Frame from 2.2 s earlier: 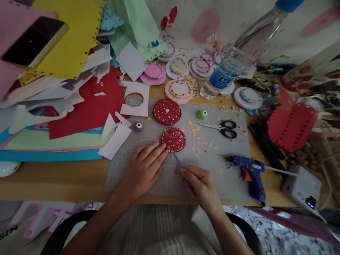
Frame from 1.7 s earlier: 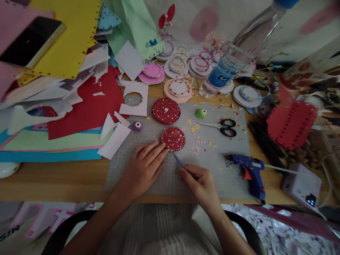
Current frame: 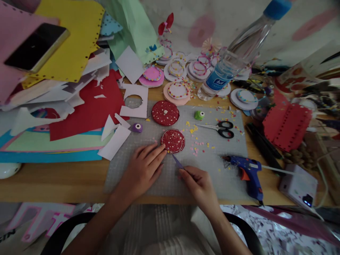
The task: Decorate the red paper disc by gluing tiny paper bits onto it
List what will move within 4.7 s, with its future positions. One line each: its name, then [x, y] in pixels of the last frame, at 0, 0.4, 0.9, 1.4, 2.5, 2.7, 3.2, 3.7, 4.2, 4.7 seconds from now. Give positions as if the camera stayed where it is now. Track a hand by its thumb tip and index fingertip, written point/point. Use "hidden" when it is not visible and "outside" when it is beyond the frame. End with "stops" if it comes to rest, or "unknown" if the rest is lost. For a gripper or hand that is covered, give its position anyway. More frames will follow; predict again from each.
blue tweezers: [183, 169] [184, 168] [184, 168] [229, 165] [224, 160] [227, 163] [219, 187] [230, 192] [223, 195] [224, 196]
tiny yellow paper bit: hidden hidden hidden hidden [205, 145] [206, 148] [195, 171] [195, 172] [195, 174] [195, 176]
left hand: [161, 164]/[168, 151] [161, 164]/[168, 152] [161, 163]/[169, 151] [159, 163]/[167, 152] [157, 161]/[165, 153] [158, 165]/[166, 157] [194, 174]/[198, 174] [187, 173]/[192, 184] [189, 174]/[199, 177] [190, 174]/[201, 175]
right hand: [180, 169]/[181, 183] [180, 168]/[182, 183] [180, 168]/[182, 183] [226, 171]/[227, 167] [222, 160]/[221, 161] [226, 166]/[224, 165] [223, 195]/[222, 187] [230, 197]/[233, 193] [227, 202]/[225, 197] [227, 200]/[226, 199]

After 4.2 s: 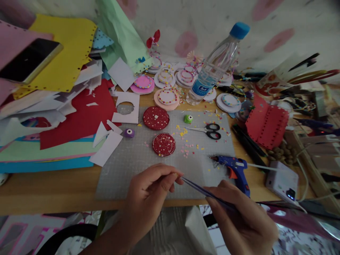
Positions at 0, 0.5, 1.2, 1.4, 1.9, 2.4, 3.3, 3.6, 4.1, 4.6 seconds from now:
blue tweezers: [206, 193] [207, 193] [176, 195] [167, 201] [168, 210] [171, 216] [170, 214] [170, 214] [171, 214] [169, 208]
blue hot glue gun: [235, 167] [235, 167] [235, 167] [234, 166] [237, 168] [222, 172] [221, 172] [221, 172] [221, 172] [234, 159]
tiny yellow paper bit: [180, 174] [180, 176] [164, 162] [160, 167] [166, 172] [173, 179] [173, 178] [173, 178] [173, 178] [169, 171]
left hand: [175, 174]/[183, 176] [175, 174]/[185, 175] [175, 178]/[180, 198] [169, 184]/[173, 205] [171, 191]/[171, 218] [174, 200]/[171, 226] [174, 198]/[171, 224] [173, 198]/[171, 224] [173, 198]/[172, 224] [172, 190]/[172, 218]
right hand: [210, 199]/[207, 194] [209, 197]/[207, 195] [226, 184]/[228, 180] [227, 175]/[242, 178] [227, 179]/[242, 174] [212, 185]/[225, 178] [214, 184]/[222, 176] [215, 184]/[222, 175] [214, 184]/[222, 178] [226, 168]/[237, 167]

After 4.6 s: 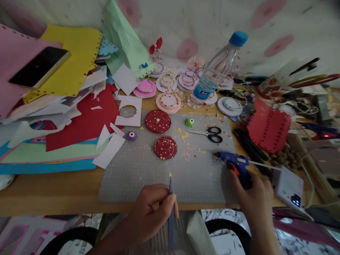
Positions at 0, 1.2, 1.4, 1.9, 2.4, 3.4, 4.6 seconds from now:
blue tweezers: [171, 211] [193, 176] [185, 173] [180, 170] [181, 171] [187, 174] [201, 168]
tiny yellow paper bit: [171, 174] [179, 160] [170, 159] [168, 159] [167, 159] hidden hidden
left hand: [174, 193]/[174, 221] [163, 181]/[171, 172] [156, 175]/[163, 164] [158, 174]/[166, 164] [159, 174]/[167, 163] [163, 174]/[168, 160] [158, 174]/[166, 163]
right hand: [229, 171]/[239, 171] [196, 180]/[196, 195] [185, 174]/[188, 189] [180, 172]/[185, 186] [180, 172]/[186, 186] [185, 174]/[190, 189] [199, 170]/[197, 167]

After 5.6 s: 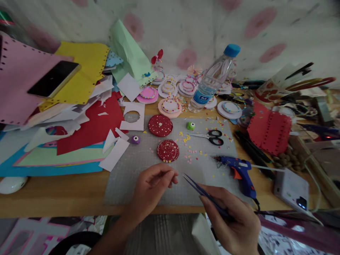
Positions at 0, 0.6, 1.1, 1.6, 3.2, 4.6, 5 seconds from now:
blue tweezers: [205, 194] [200, 197] hidden hidden [167, 192] [170, 188] [170, 191]
blue hot glue gun: [239, 167] [239, 167] [239, 167] [239, 167] [240, 165] [227, 175] [227, 177]
tiny pink paper bit: hidden [176, 178] hidden hidden [170, 162] [177, 169] [177, 170]
left hand: [173, 173]/[177, 179] [173, 178]/[179, 184] [169, 180]/[173, 184] [169, 187]/[173, 197] [172, 172]/[172, 196] [176, 181]/[173, 207] [176, 182]/[172, 208]

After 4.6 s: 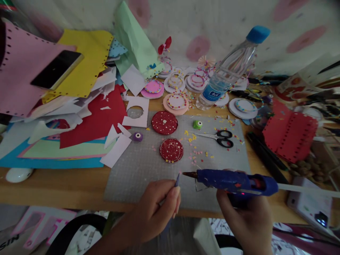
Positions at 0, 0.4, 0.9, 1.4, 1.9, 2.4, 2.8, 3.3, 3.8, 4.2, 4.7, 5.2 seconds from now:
blue tweezers: [171, 194] [171, 197] [174, 205] [174, 198] [196, 197] [196, 178] [191, 175] [190, 175] [191, 175] [191, 175] [191, 176] [202, 177]
blue hot glue gun: [237, 185] [237, 186] [243, 189] [246, 179] [248, 172] stops
tiny pink paper bit: [180, 174] [179, 174] [183, 173] [173, 164] [185, 168] [183, 162] [177, 160] [177, 160] [178, 160] [178, 160] [178, 160] hidden
left hand: [178, 187]/[173, 214] [178, 188]/[173, 215] [180, 187]/[174, 217] [177, 174]/[178, 200] [188, 177]/[202, 197] [178, 190]/[188, 185] [166, 182]/[175, 174] [169, 180]/[174, 162] [171, 179]/[173, 159] stops
right hand: [220, 186]/[222, 177] [219, 188]/[223, 180] [223, 187]/[230, 186] unknown

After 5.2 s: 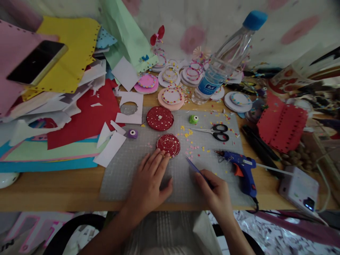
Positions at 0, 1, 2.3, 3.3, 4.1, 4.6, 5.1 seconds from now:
blue tweezers: [198, 172] [206, 169] [201, 195] [173, 187] [166, 205] [173, 211] [173, 211]
blue hot glue gun: [242, 164] [242, 164] [242, 164] [242, 164] [233, 172] [226, 178] [230, 178]
tiny yellow paper bit: hidden hidden hidden [160, 161] [165, 170] [174, 175] [176, 176]
left hand: [167, 176]/[170, 155] [150, 174]/[158, 165] [170, 171]/[169, 172] [171, 173]/[176, 186] [169, 188]/[170, 207] [175, 193]/[176, 216] [177, 195]/[176, 219]
right hand: [195, 173]/[197, 186] [202, 169]/[205, 181] [198, 195]/[205, 215] [215, 187]/[211, 185] unknown

